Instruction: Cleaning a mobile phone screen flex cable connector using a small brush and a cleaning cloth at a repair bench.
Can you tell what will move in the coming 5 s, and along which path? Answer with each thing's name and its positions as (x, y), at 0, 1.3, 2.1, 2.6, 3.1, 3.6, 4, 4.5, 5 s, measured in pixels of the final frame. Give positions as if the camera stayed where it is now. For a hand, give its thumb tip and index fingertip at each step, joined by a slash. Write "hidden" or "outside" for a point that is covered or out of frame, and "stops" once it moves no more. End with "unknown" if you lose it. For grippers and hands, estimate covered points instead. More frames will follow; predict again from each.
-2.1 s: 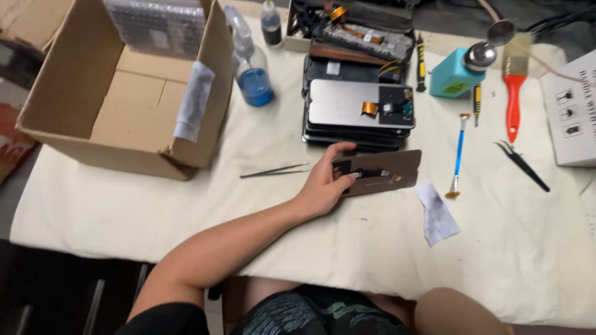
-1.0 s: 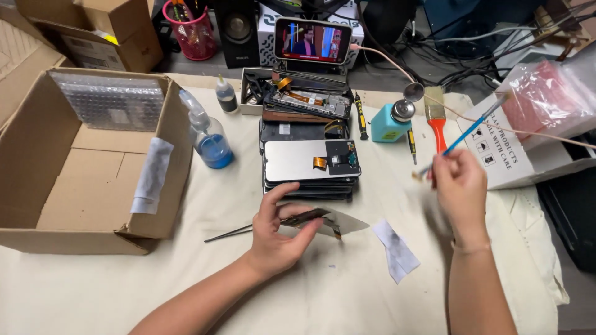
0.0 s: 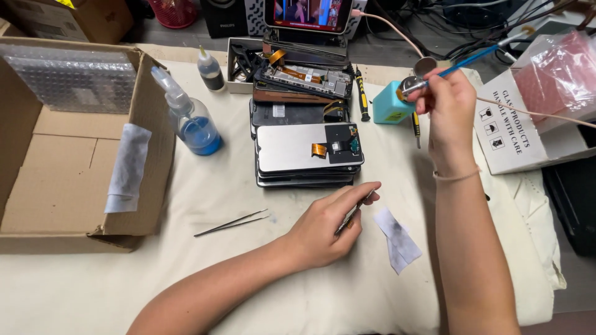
blue double-ended small brush: (463, 63) (472, 177) (468, 183) (461, 177) (465, 178) (454, 189) (455, 195) (453, 204) (452, 214)
left hand: (355, 213)/(378, 185) (351, 216)/(368, 175) (351, 213)/(369, 174) (352, 216)/(369, 175) (352, 217)/(370, 175) (354, 217)/(372, 175) (352, 219)/(371, 172) (352, 220)/(372, 175) (349, 221)/(372, 180)
right hand: (432, 79)/(427, 79) (401, 182)/(393, 184) (400, 182)/(390, 187) (399, 184)/(391, 189) (397, 191)/(389, 194) (393, 193)/(386, 196) (386, 202)/(381, 202) (382, 211)/(378, 208) (381, 212)/(378, 211)

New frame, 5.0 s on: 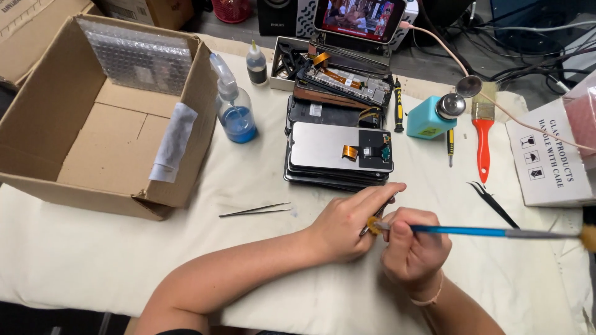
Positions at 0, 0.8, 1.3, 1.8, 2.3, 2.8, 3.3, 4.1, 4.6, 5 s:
blue double-ended small brush: (479, 232) (474, 253) (484, 234) (482, 221) (487, 210) (482, 225) (493, 215) (499, 204) (507, 185) (502, 194)
left hand: (369, 225)/(399, 188) (378, 226)/(398, 190) (373, 227)/(397, 187) (370, 228)/(395, 187) (371, 226)/(395, 187) (376, 220)/(401, 183) (378, 219)/(404, 183) stops
right hand: (405, 219)/(401, 218) (397, 233)/(394, 231) (402, 226)/(398, 225) (403, 222)/(398, 223) (409, 215)/(400, 217) (411, 209)/(400, 219) (418, 205)/(404, 212) (432, 192)/(415, 199) (439, 184)/(421, 189) (441, 184)/(424, 190)

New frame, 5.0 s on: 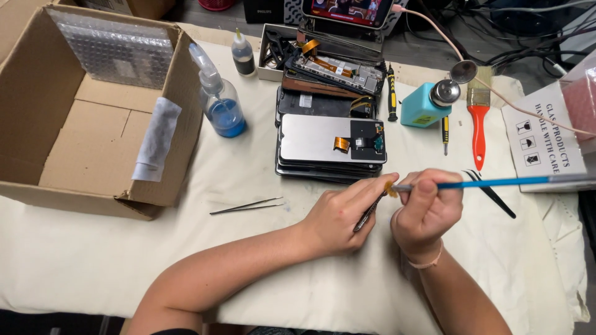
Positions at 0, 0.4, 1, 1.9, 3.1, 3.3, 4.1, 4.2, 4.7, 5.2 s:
blue double-ended small brush: (498, 182) (502, 181) (497, 185) (491, 207) (479, 227) (479, 221) (473, 233) (473, 219) (472, 223) (481, 187)
left hand: (373, 207)/(397, 175) (373, 207)/(398, 174) (373, 206)/(398, 173) (372, 210)/(397, 172) (369, 212)/(396, 169) (369, 212)/(395, 169) (366, 218)/(395, 170) (367, 216)/(397, 169) (370, 210)/(395, 166) (371, 207)/(394, 171)
right hand: (436, 174)/(418, 179) (433, 175)/(415, 181) (426, 181)/(410, 189) (410, 198)/(399, 203) (400, 205)/(390, 210) (399, 207)/(390, 210) (396, 215)/(388, 218) (398, 216)/(390, 216) (394, 213)/(387, 213) (405, 193)/(396, 200)

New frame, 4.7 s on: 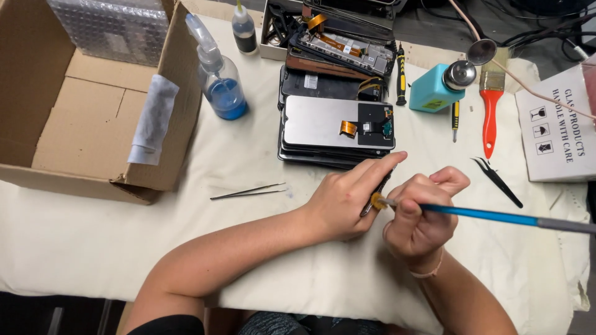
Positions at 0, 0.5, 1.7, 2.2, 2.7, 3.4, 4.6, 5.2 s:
phone screen panel with flex cable: (375, 194) (373, 200) (371, 196) (372, 199) (388, 188) (375, 202) (387, 192) (346, 216)
blue double-ended small brush: (494, 216) (506, 177) (480, 216) (480, 216) (480, 216) (480, 216) (480, 216) (460, 203)
small stained white cleaning cloth: hidden hidden (408, 234) (404, 196) (367, 213) (398, 196) (362, 223) (413, 194)
left hand: (376, 198)/(405, 154) (377, 195)/(403, 159) (374, 198)/(397, 165) (375, 196)/(404, 162) (389, 211)/(403, 163) (380, 201)/(404, 157) (383, 214)/(387, 149) (335, 234)/(320, 191)
right hand: (403, 203)/(395, 203) (416, 182)/(405, 189) (427, 223)/(445, 202) (411, 189)/(414, 180) (372, 219)/(364, 209) (408, 184)/(404, 169) (374, 226)/(364, 219) (450, 214)/(459, 224)

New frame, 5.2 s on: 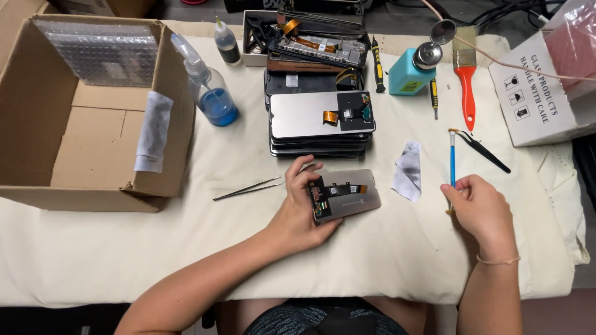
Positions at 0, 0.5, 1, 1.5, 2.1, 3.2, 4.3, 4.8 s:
phone screen panel with flex cable: (345, 195) (355, 197) (343, 181) (342, 174) (349, 172) stops
blue double-ended small brush: (453, 172) (509, 23) (466, 22) (501, 39) (448, 128) (432, 137) (418, 147) (409, 157)
left hand: (337, 215)/(318, 175) (326, 208)/(333, 197) (330, 200)/(337, 182) (329, 198)/(338, 172) (329, 194)/(345, 172) stops
right hand: (447, 186)/(458, 195) (477, 39)/(475, 40) (450, 37)/(451, 39) (468, 50)/(466, 50) (400, 137)/(393, 139) (389, 145)/(383, 152) (375, 156)/(371, 161) (368, 162)/(363, 167)

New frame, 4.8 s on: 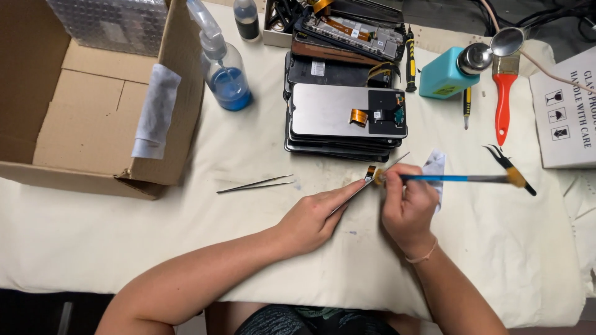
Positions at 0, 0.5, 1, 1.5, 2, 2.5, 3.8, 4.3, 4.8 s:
blue double-ended small brush: (448, 178) (443, 175) (436, 188) (419, 219) (403, 235) (399, 239) (403, 228) (396, 238) (398, 236)
right hand: (389, 171)/(383, 176) (387, 177)/(380, 182) (378, 186)/(371, 191) (362, 197)/(355, 201) (345, 211)/(337, 213) (341, 212)/(335, 214) (346, 209)/(341, 212) stops

